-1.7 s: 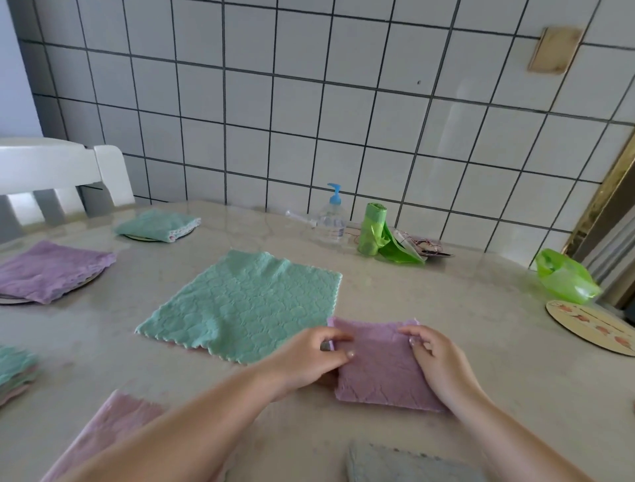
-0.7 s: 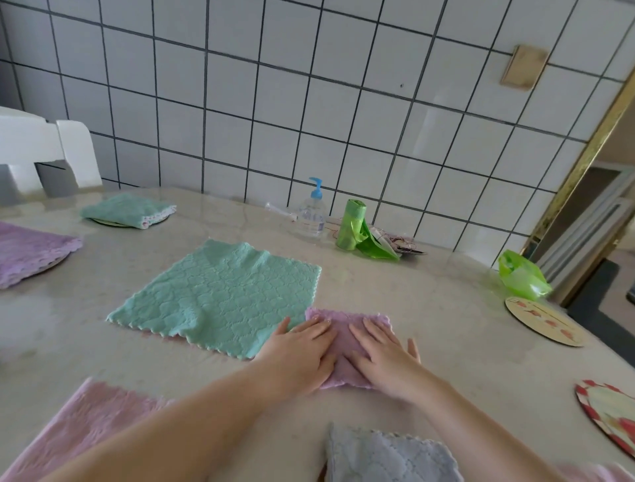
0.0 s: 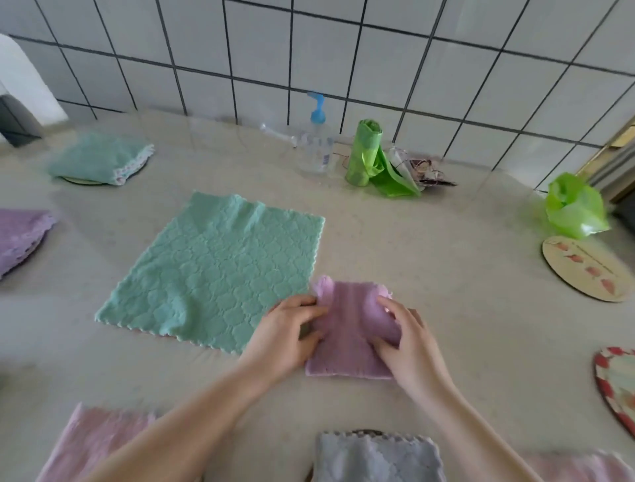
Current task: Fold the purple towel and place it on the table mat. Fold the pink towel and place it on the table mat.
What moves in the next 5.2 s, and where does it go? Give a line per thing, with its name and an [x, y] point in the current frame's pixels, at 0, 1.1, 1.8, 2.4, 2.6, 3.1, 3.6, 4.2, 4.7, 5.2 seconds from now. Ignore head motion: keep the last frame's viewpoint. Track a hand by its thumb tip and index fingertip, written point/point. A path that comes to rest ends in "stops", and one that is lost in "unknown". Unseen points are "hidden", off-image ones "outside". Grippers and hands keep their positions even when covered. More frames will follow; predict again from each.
purple towel: [349, 330] [588, 450] [601, 405] [611, 408] [619, 394] stops
two-sided pink and green towel: [220, 270] [220, 270] [220, 270] [220, 270] [220, 270] [220, 270] [220, 270] [241, 274] [224, 236] [285, 128]
left hand: [325, 331]/[330, 311] [633, 464]/[623, 408] [629, 404]/[615, 357] outside [593, 390]/[601, 378] [227, 426]/[233, 409] [166, 372]/[170, 328] [145, 329]/[128, 326] [102, 201]/[95, 170] outside
right hand: [372, 343]/[374, 301] outside outside outside outside [351, 472]/[326, 420] [269, 388]/[264, 363] [280, 380]/[269, 347] [336, 240]/[326, 219] [427, 113]/[439, 69]

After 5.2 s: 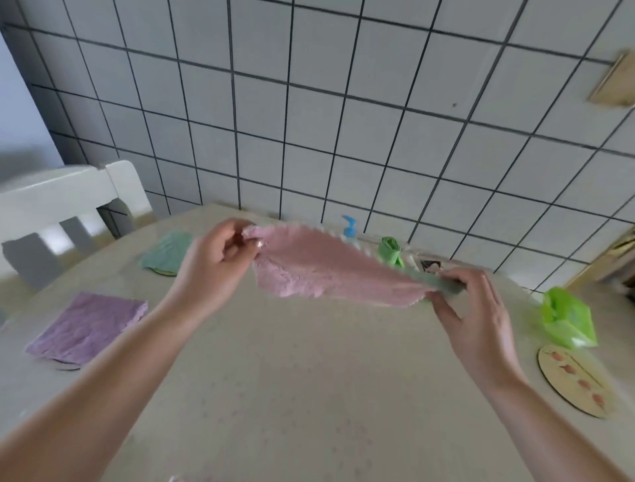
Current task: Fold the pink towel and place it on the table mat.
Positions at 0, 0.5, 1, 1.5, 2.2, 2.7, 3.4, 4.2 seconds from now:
two-sided pink and green towel: [332, 268] [322, 421] [327, 416] [327, 415] [330, 409] [328, 400] [327, 405] [303, 422]
left hand: [261, 243]/[264, 237] [239, 441]/[243, 442] [262, 368]/[264, 366] [265, 357]/[259, 355] [271, 379]/[273, 351] [314, 419]/[319, 397] [287, 433]/[297, 421] [247, 402]/[268, 402]
right hand: [433, 298]/[441, 277] outside [388, 395]/[395, 408] [387, 387]/[391, 396] [394, 422]/[392, 393] [334, 427]/[336, 396] [364, 428]/[354, 406] [336, 408]/[323, 398]

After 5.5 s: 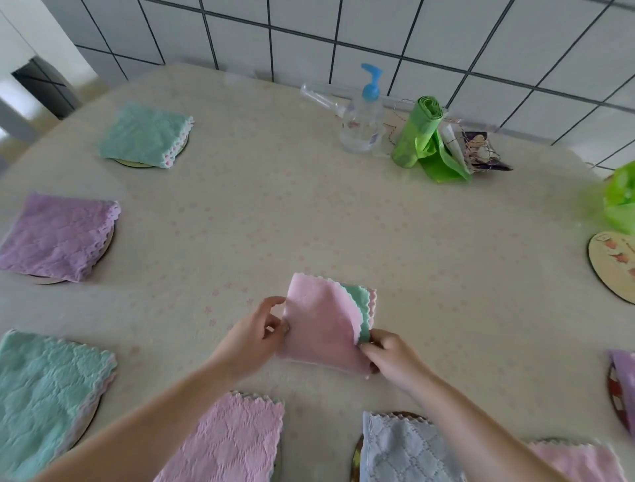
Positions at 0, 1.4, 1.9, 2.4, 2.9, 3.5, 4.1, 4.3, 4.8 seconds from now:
two-sided pink and green towel: [325, 323] [334, 323] [335, 314] [333, 323] [356, 376] outside outside outside outside
left hand: [286, 322]/[288, 300] [313, 316]/[306, 275] [327, 335]/[321, 308] [287, 326]/[275, 292] [312, 371]/[315, 352] outside outside outside outside
right hand: [360, 348]/[359, 357] [362, 334]/[372, 297] [338, 341]/[342, 308] [372, 343]/[381, 319] [391, 375]/[395, 394] outside outside outside outside

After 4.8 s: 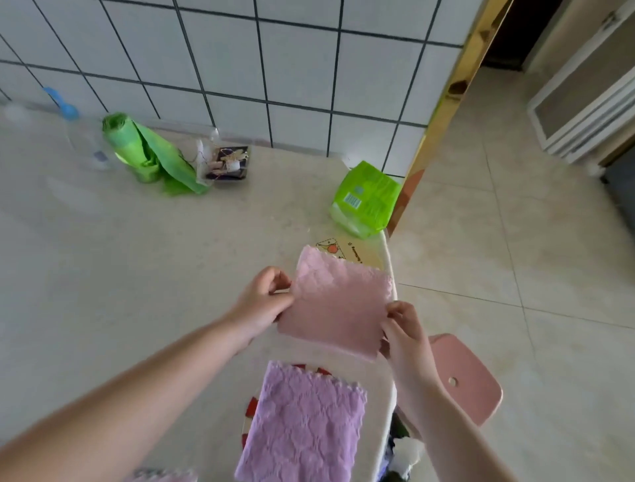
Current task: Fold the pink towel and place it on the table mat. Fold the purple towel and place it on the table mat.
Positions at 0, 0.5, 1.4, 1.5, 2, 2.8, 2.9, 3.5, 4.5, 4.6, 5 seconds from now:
purple towel: [303, 427] [303, 427] [304, 430] [304, 429] [301, 421] [306, 416] [307, 418] [318, 407] stops
two-sided pink and green towel: [337, 302] [342, 271] [345, 266] stops
pink towel with green trim: [164, 476] [164, 476] [164, 476] [164, 476] [164, 476] [164, 476] [164, 476] [164, 476] outside outside outside
left hand: [294, 297]/[292, 288] [308, 272]/[318, 251] [266, 397]/[263, 398] [269, 393]/[263, 401] [264, 401]/[256, 398] [246, 467]/[246, 441] outside/[268, 439] outside/[237, 442] outside outside outside
right hand: [381, 323]/[377, 315] [374, 286]/[374, 260] [349, 422]/[359, 380] [351, 415]/[358, 375] [350, 399]/[360, 370] outside/[337, 463] outside/[338, 456] outside/[309, 475] outside outside outside

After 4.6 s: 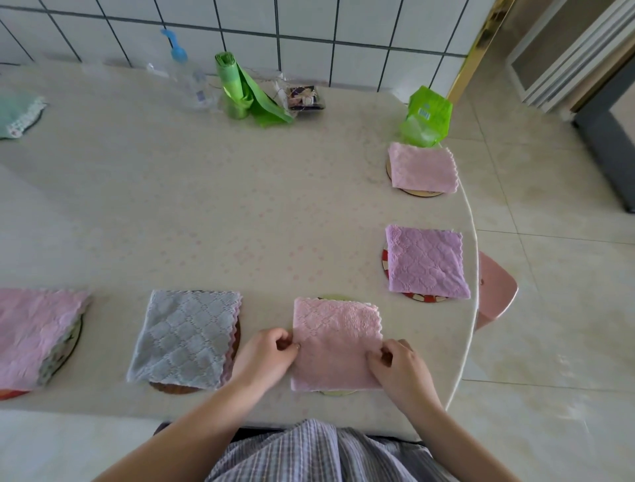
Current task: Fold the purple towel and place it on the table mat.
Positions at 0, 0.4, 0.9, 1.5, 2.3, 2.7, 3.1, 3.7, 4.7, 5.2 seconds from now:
pink towel with green trim: [336, 345] [338, 344] [357, 344] [357, 344] [357, 344] [357, 344] [357, 344] [357, 344] hidden hidden
gray towel: [187, 338] [187, 338] [187, 338] [192, 340] [194, 341] [212, 339] stops
pink towel with green trim: [35, 337] [35, 337] [35, 337] [35, 337] [35, 337] [35, 337] [40, 339] [26, 338] [15, 342] [15, 342]
left hand: [296, 342]/[295, 349] [266, 339]/[267, 332] [143, 342]/[142, 336] [154, 332]/[133, 342] [144, 363]/[161, 305] outside/[8, 301] outside outside outside outside
right hand: [372, 353]/[380, 366] [372, 337]/[371, 335] [238, 338]/[237, 327] [222, 337]/[229, 338] [195, 360]/[214, 325] [115, 332]/[128, 312] [52, 350]/[66, 356] [52, 348]/[53, 360] outside outside

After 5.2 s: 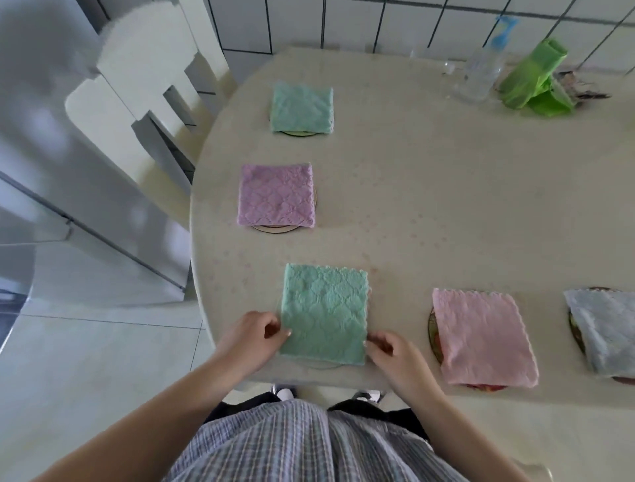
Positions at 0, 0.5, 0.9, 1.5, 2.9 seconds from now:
left hand: [291, 327]/[278, 341] [289, 333]/[271, 341] [271, 303]/[269, 313] [236, 196]/[233, 194] [272, 84]/[272, 84]
right hand: [363, 342]/[360, 341] [360, 343]/[362, 348] [368, 331]/[367, 334] [320, 236]/[314, 231] [269, 146]/[282, 139]

